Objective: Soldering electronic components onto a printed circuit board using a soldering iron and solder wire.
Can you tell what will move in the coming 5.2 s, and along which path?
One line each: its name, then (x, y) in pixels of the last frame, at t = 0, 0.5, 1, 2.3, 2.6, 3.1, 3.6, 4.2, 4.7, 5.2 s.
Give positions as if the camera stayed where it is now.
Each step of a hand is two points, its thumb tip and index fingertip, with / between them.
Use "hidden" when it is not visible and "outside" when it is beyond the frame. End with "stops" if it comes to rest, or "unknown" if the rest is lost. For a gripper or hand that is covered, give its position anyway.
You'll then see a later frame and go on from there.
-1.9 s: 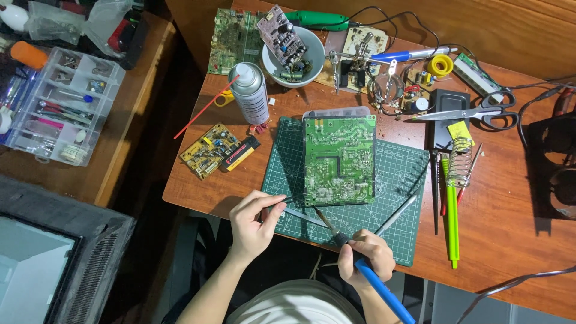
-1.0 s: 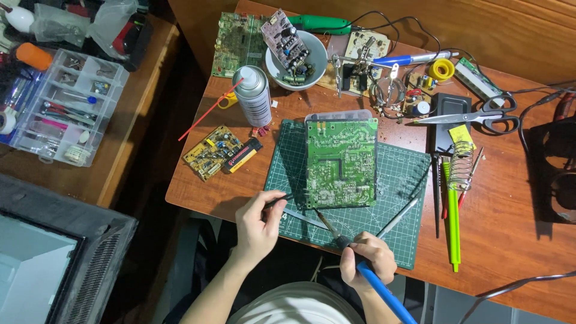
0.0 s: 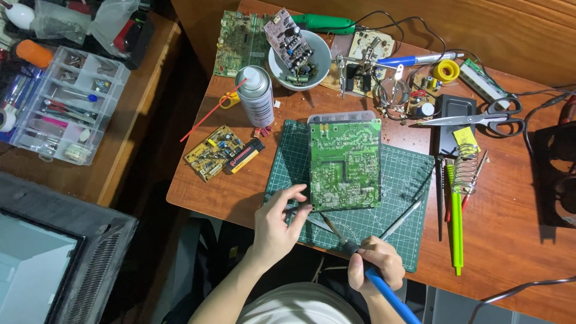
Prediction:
black tweezers: (292, 209) (293, 196) (302, 197) stops
left hand: (308, 206)/(305, 189) (298, 201)/(307, 192) (316, 209)/(314, 199) (316, 208)/(314, 204) stops

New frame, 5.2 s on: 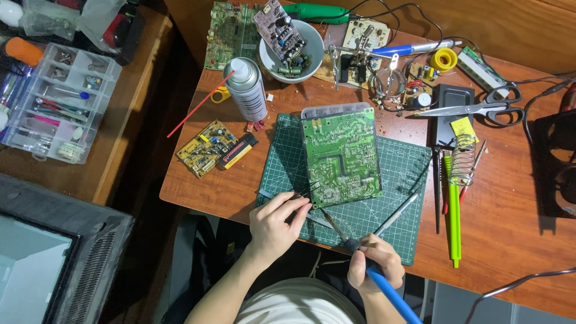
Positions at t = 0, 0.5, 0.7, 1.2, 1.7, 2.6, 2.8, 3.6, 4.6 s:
right hand: (360, 252)/(362, 256) (358, 249)/(360, 253) (361, 251)/(363, 255) (366, 251)/(367, 252) (362, 243)/(364, 245) (354, 241)/(357, 243) stops

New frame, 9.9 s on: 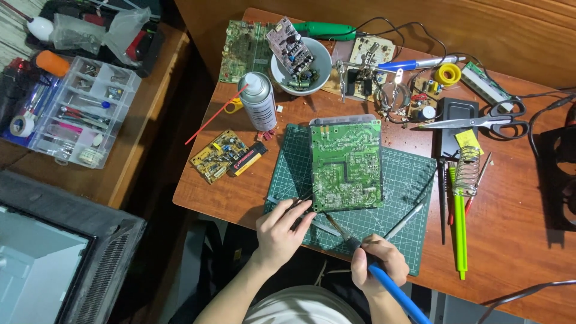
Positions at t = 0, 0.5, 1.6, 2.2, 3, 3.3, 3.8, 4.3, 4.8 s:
blue-handled soldering iron: (374, 269) (374, 269) (374, 270) (379, 271) (429, 262) (420, 273) (412, 275) (393, 276) (398, 275)
black tweezers: (301, 201) (301, 201) (296, 204) (282, 208) (303, 201) (304, 180) (296, 173) (305, 199) (318, 194)
left hand: (313, 211)/(309, 203) (314, 211)/(309, 203) (316, 214)/(308, 205) (284, 226)/(297, 203) (306, 207)/(306, 193) (329, 193)/(308, 182) (322, 186)/(303, 176) (337, 214)/(310, 201) (341, 214)/(319, 195)
right hand: (361, 248)/(363, 251) (360, 248)/(362, 250) (359, 249)/(362, 252) (367, 251)/(369, 252) (420, 244)/(425, 240) (414, 257)/(419, 256) (407, 259)/(409, 258) (385, 259)/(389, 259) (387, 254)/(390, 259)

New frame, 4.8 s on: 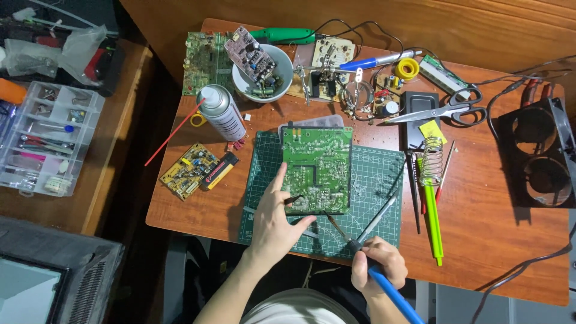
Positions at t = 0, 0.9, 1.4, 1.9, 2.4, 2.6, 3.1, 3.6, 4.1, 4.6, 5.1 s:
left hand: (316, 217)/(291, 200) (314, 224)/(287, 208) stops

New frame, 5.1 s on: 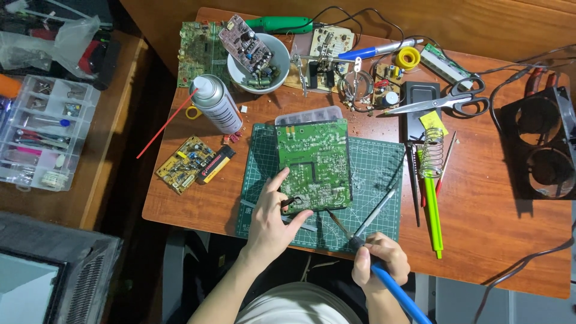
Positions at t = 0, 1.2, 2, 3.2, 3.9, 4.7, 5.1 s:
blue-handled soldering iron: (377, 268) (378, 268) (374, 269) (370, 262) stops
right hand: (365, 248)/(369, 254) (366, 248)/(368, 253) (364, 251)/(367, 255) (358, 244)/(360, 249) stops

